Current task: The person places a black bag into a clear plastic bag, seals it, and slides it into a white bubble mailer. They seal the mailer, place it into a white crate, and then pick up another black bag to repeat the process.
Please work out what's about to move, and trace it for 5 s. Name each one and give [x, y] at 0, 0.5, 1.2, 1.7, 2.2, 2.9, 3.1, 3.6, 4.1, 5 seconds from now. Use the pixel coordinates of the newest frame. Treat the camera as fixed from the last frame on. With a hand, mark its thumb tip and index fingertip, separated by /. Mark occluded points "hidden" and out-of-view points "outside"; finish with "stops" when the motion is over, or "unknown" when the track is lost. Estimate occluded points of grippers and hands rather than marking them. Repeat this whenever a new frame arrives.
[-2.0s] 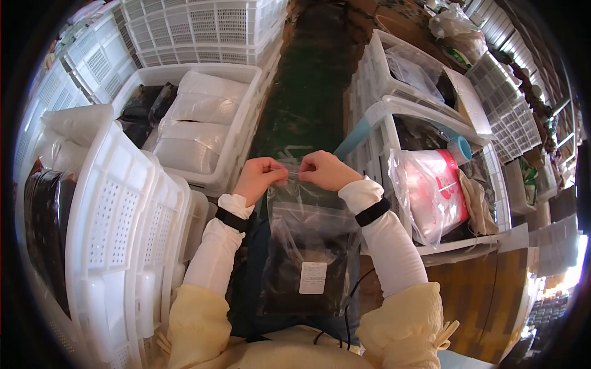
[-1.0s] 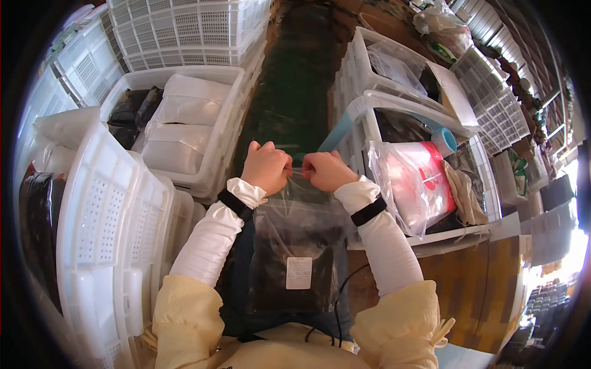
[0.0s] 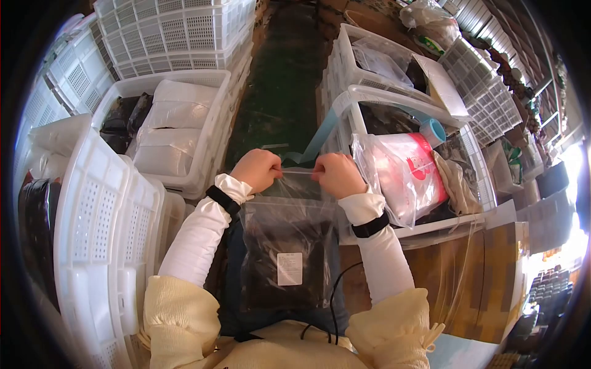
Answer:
clear zip bag containing a black bag: [287, 244] [287, 256] [289, 270] [288, 269] [287, 267] [295, 254] [300, 261] [302, 264] [301, 262] [284, 263]
left hand: [280, 175]/[277, 172] [246, 203]/[245, 201] [244, 274]/[250, 270] [244, 272]/[250, 269] [248, 274]/[253, 269] [302, 256]/[304, 230] [304, 258]/[306, 232] [303, 261]/[303, 234] [301, 293]/[305, 264] [423, 257]/[418, 252]
right hand: [320, 175]/[320, 176] [339, 215]/[336, 210] [336, 279]/[334, 268] [345, 275]/[344, 265] [334, 259]/[338, 244] [350, 273]/[353, 259] [445, 255]/[451, 250] [444, 247]/[443, 244] [439, 253]/[440, 252] [432, 258]/[463, 248]

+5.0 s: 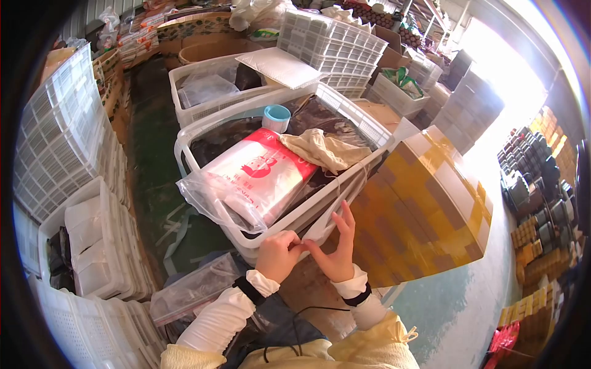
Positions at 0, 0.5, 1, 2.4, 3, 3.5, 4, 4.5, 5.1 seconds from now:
clear zip bag containing a black bag: [196, 295] [196, 295] [196, 295] [196, 295] [207, 315] [214, 315] [208, 314] [203, 305] [226, 303]
white bubble mailer: [325, 221] [263, 193] [127, 122] [99, 209] [159, 269] [153, 285] [154, 280] [154, 267] [171, 292]
left hand: [304, 244]/[296, 243] [162, 229]/[161, 225] [38, 212]/[43, 196] [85, 254]/[86, 250] [141, 307]/[141, 294] [167, 317]/[164, 305] [163, 311]/[162, 298] [160, 285]/[159, 272] [160, 308]/[168, 301]
right hand: [309, 241]/[333, 214] [324, 229]/[339, 209] [267, 142]/[267, 129] [199, 263]/[206, 237] [226, 281]/[237, 287] [226, 294]/[228, 277] [218, 299]/[219, 279] [215, 264]/[212, 268] [219, 256]/[211, 264]

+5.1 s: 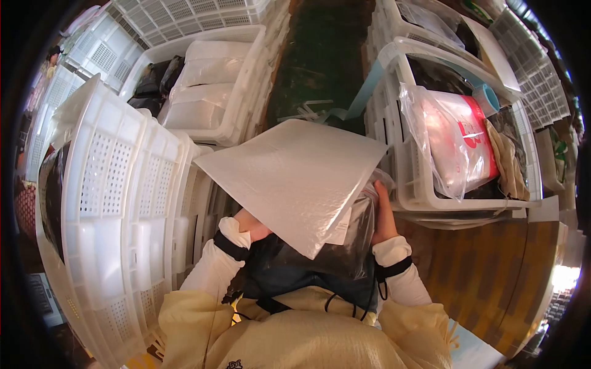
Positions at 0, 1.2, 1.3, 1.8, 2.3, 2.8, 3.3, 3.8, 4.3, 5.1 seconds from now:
clear zip bag containing a black bag: [354, 235] [354, 220] [357, 224] [362, 237] [360, 213] [355, 214] [363, 207] [375, 227] [413, 212] [378, 225]
white bubble mailer: [295, 183] outside outside [366, 60] [290, 90] [264, 105] [264, 78] [280, 107] [276, 56] [245, 55]
left hand: [268, 193]/[283, 191] [267, 21]/[276, 1] [291, 11]/outside [320, 99]/[321, 97] [268, 182]/[279, 166] [281, 217]/[285, 202] [332, 187]/[328, 175] [260, 254]/[254, 192] [341, 282]/[293, 195] [258, 172]/[266, 136]
right hand: [379, 183]/[358, 183] [409, 216]/[382, 195] [412, 222]/[383, 201] [421, 234]/[389, 211] [413, 220]/[383, 205] [406, 217]/[375, 193] [406, 212]/[370, 185] [413, 211]/[380, 184] [429, 220]/[386, 170] [414, 208]/[364, 178]

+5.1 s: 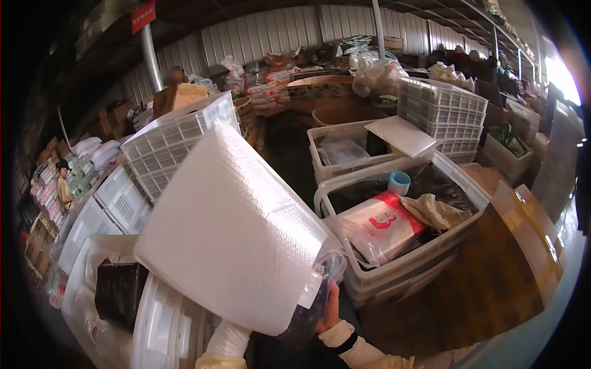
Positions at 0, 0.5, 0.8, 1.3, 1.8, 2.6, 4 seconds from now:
clear zip bag containing a black bag: [316, 295] [321, 295] [324, 292] [335, 322] [339, 326] [344, 326] [319, 315]
white bubble mailer: [233, 231] [250, 231] [259, 225] [280, 286] [286, 293] [293, 287] [264, 271]
left hand: [251, 288]/[253, 272] [240, 291]/[246, 277] [299, 322]/[288, 300] [298, 323]/[304, 306] [320, 290]/[327, 278] [333, 282]/[332, 282] [268, 319]/[246, 304]
right hand: [333, 280]/[302, 276] [343, 278]/[316, 272] [343, 278]/[317, 271] [356, 313]/[338, 311] [351, 316]/[351, 310] [344, 318]/[353, 306] [329, 301]/[312, 299]

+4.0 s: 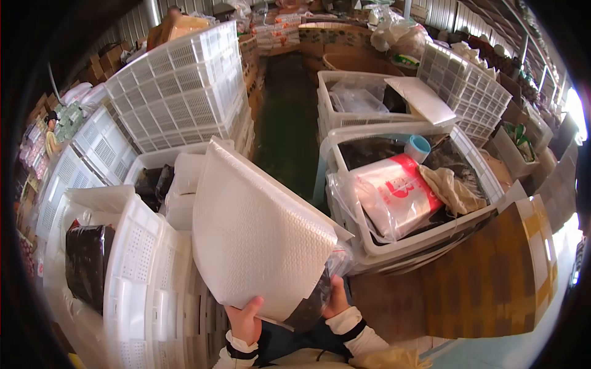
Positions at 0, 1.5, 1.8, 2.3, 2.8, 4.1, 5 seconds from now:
white bubble mailer: [259, 235] [275, 274] [278, 290] [274, 280] [269, 271] [287, 269] [288, 287]
right hand: [332, 276]/[311, 270] [328, 276]/[305, 273] [322, 277]/[300, 275] [462, 308]/[447, 289] [345, 272]/[329, 261] [338, 255]/[337, 259] [334, 268]/[334, 264]

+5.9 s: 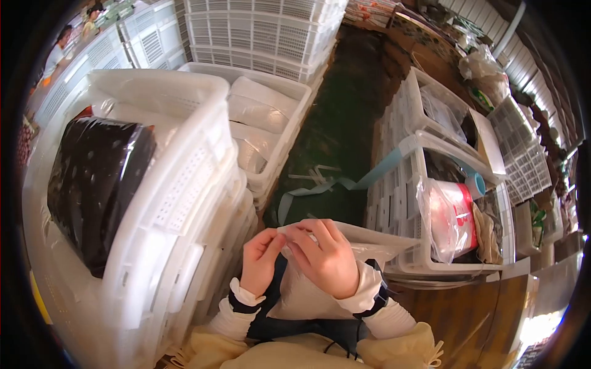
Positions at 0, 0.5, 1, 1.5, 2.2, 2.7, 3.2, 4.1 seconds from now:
white bubble mailer: [319, 281] [309, 278] [330, 272] [326, 277] [309, 267] [316, 276] [328, 290] [332, 296]
white adhesive backing strip: hidden hidden [479, 248] [403, 221] [339, 198] hidden hidden hidden
left hand: [282, 237]/[289, 236] [285, 244]/[290, 234] [281, 235]/[284, 233] [267, 269]/[272, 270] [249, 272]/[252, 275] [245, 262]/[251, 263] [246, 251]/[250, 251] [255, 304]/[243, 278]
right hand: [297, 247]/[293, 230] [294, 243]/[288, 229] [530, 252]/[536, 244] [405, 192]/[403, 190] [350, 208]/[351, 197] [376, 206]/[369, 196] [399, 259]/[396, 251] [397, 296]/[402, 289]

